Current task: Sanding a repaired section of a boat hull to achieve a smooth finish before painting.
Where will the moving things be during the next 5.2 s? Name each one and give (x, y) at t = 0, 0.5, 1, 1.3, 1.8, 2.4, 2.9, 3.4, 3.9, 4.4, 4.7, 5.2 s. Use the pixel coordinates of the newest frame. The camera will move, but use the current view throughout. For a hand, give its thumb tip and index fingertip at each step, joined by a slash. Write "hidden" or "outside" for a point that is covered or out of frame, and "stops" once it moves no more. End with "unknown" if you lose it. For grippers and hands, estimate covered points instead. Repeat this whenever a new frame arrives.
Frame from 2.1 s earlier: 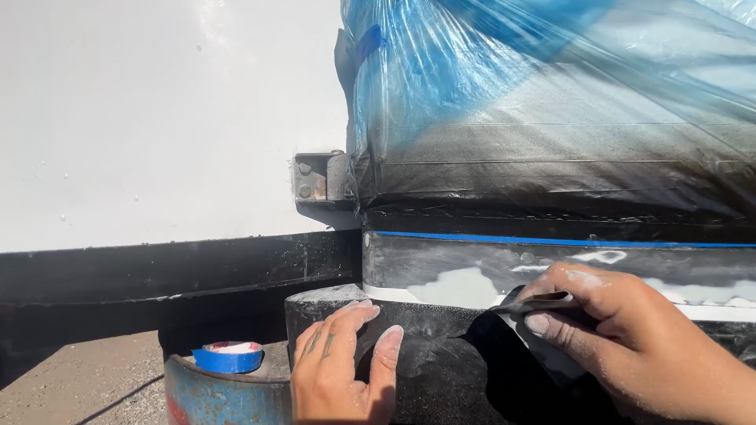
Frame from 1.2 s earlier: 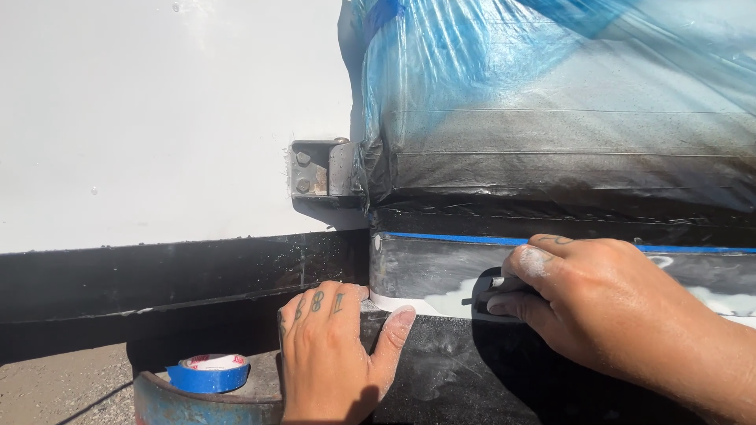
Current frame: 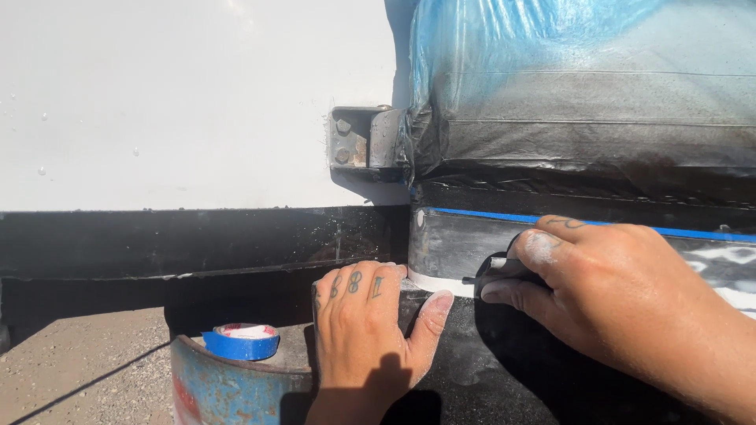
folded dark gray sandpaper: (499, 273) (507, 277) (475, 272) (478, 271) (516, 280) (482, 275) (507, 282) (550, 282) (527, 283) (487, 275) (563, 285) (477, 268)
left hand: (446, 296)/(405, 281) (436, 301)/(407, 287) (435, 297)/(410, 281) (436, 296)/(410, 280) (433, 296)/(411, 280) (434, 296)/(412, 279) (434, 294)/(412, 280) (444, 298)/(418, 282) (444, 299)/(420, 284) stops
right hand: (494, 295)/(532, 274) (500, 302)/(541, 282) (477, 290)/(518, 275) (474, 290)/(522, 274) (515, 301)/(552, 274) (478, 292)/(515, 271) (508, 303)/(548, 285) (552, 300)/(579, 272) (529, 299)/(560, 274) (497, 293)/(531, 279) (555, 298)/(586, 275) (496, 277)/(521, 266)

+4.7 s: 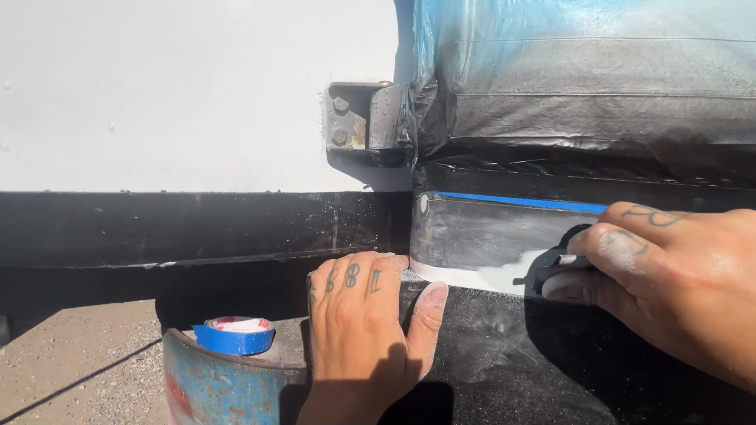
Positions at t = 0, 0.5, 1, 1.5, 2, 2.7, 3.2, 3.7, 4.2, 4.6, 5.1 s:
folded dark gray sandpaper: (561, 267) (470, 253) (513, 269) (531, 269) (460, 252) (486, 261) (508, 262) (509, 255) (515, 243) (527, 262) (513, 255)
right hand: (553, 281)/(585, 256) (490, 261)/(516, 249) (510, 292)/(547, 269) (530, 294)/(561, 264) (462, 270)/(510, 259) (495, 278)/(532, 257) (541, 265)/(520, 231) (517, 316)/(515, 275) (544, 304)/(507, 258) (554, 314)/(506, 281) (549, 328)/(495, 279)

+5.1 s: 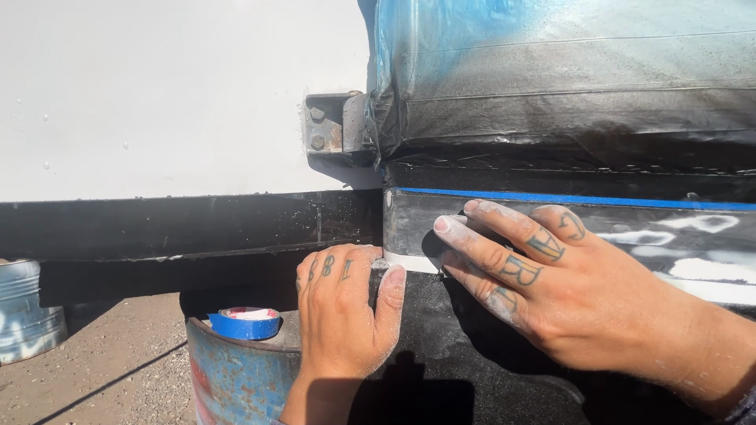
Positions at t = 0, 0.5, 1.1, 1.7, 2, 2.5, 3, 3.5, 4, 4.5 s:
folded dark gray sandpaper: (465, 240) (444, 227) (500, 237) (474, 231) (516, 225) (510, 229) (521, 230) (503, 240) (540, 240) (530, 231)
right hand: (495, 305)/(449, 261) (482, 291)/(442, 258) (522, 335)/(477, 264) (499, 369)/(452, 266) (558, 323)/(495, 259) (556, 314)/(515, 273) (572, 315)/(517, 268) (550, 317)/(503, 279) (587, 328)/(526, 275) (556, 299)/(511, 268)

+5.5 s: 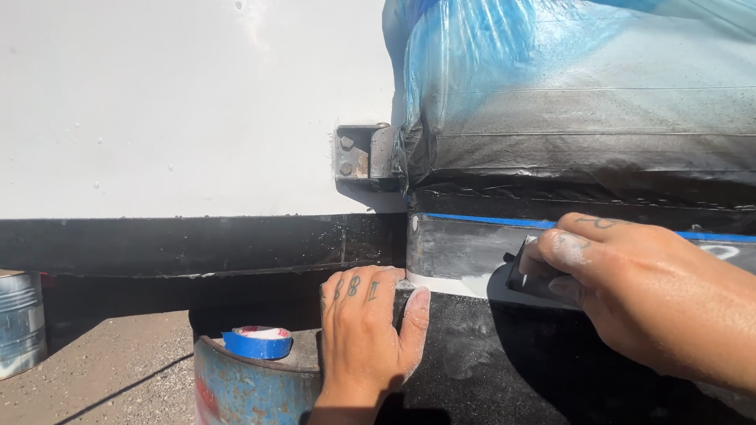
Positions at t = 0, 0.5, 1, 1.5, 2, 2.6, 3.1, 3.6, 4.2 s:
folded dark gray sandpaper: (532, 274) (521, 271) (466, 282) (441, 276) (481, 265) (476, 267) (480, 274) (535, 278) (506, 278)
left hand: (423, 293)/(404, 277) (421, 293)/(404, 277) (423, 292)/(406, 278) (420, 294)/(406, 278) (421, 293)/(402, 278) (467, 298)/(395, 285) (463, 297)/(400, 286) (429, 312)/(401, 277) (448, 331)/(413, 276)
right hand: (558, 261)/(528, 267) (570, 268)/(546, 271) (468, 277)/(519, 251) (476, 253)/(490, 243) (483, 285)/(526, 256) (480, 285)/(514, 261) (503, 289)/(519, 278) (535, 299)/(568, 283) (511, 291)/(549, 286)

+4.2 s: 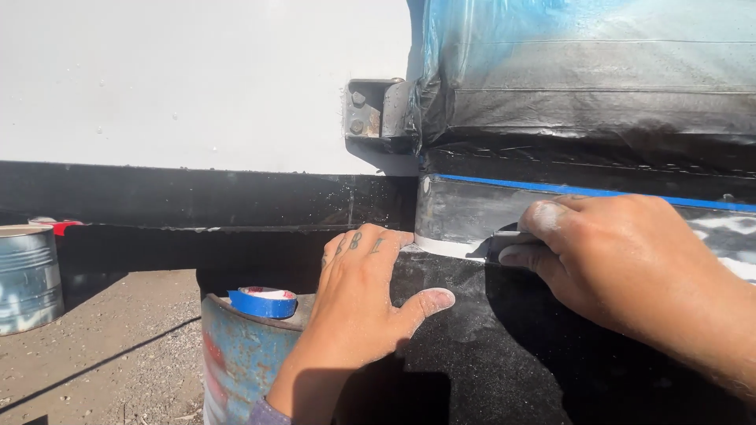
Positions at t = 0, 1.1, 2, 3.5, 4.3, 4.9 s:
folded dark gray sandpaper: (510, 242) (548, 249) (561, 249) (479, 236) (531, 247) (468, 240)
left hand: (450, 294)/(415, 240) (486, 294)/(405, 242) (489, 312)/(403, 243) (488, 314)/(409, 248) (492, 308)/(401, 242) (492, 315)/(406, 246)
right hand: (515, 254)/(554, 250) (549, 263)/(599, 256) (565, 269)/(599, 241) (495, 241)/(530, 244) (534, 263)/(578, 247) (503, 240)/(512, 245)

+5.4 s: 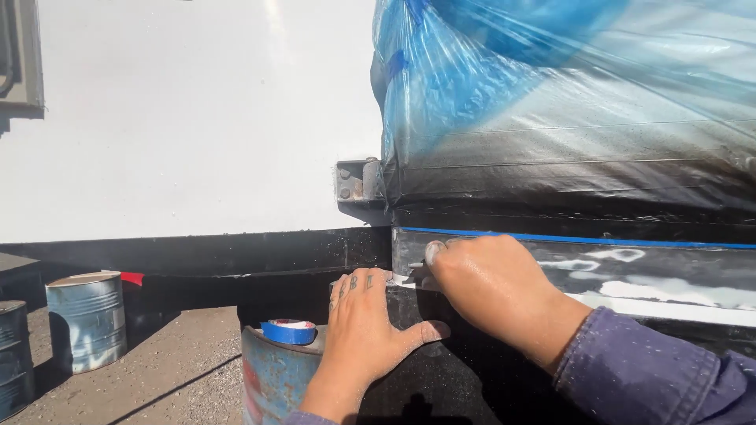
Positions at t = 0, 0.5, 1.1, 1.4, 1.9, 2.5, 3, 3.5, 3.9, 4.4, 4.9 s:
folded dark gray sandpaper: (423, 275) (430, 274) (482, 278) (416, 271) (421, 273) (499, 279) (511, 276) (507, 281) (514, 279) (509, 273) (508, 280)
right hand: (454, 272)/(458, 278) (442, 280)/(468, 276) (485, 292)/(524, 279) (430, 275)/(454, 276) (427, 282)/(462, 277) (509, 291)/(548, 282) (523, 288)/(554, 279) (517, 295)/(549, 283) (523, 292)/(558, 285) (515, 288)/(555, 278) (520, 295)/(548, 284)

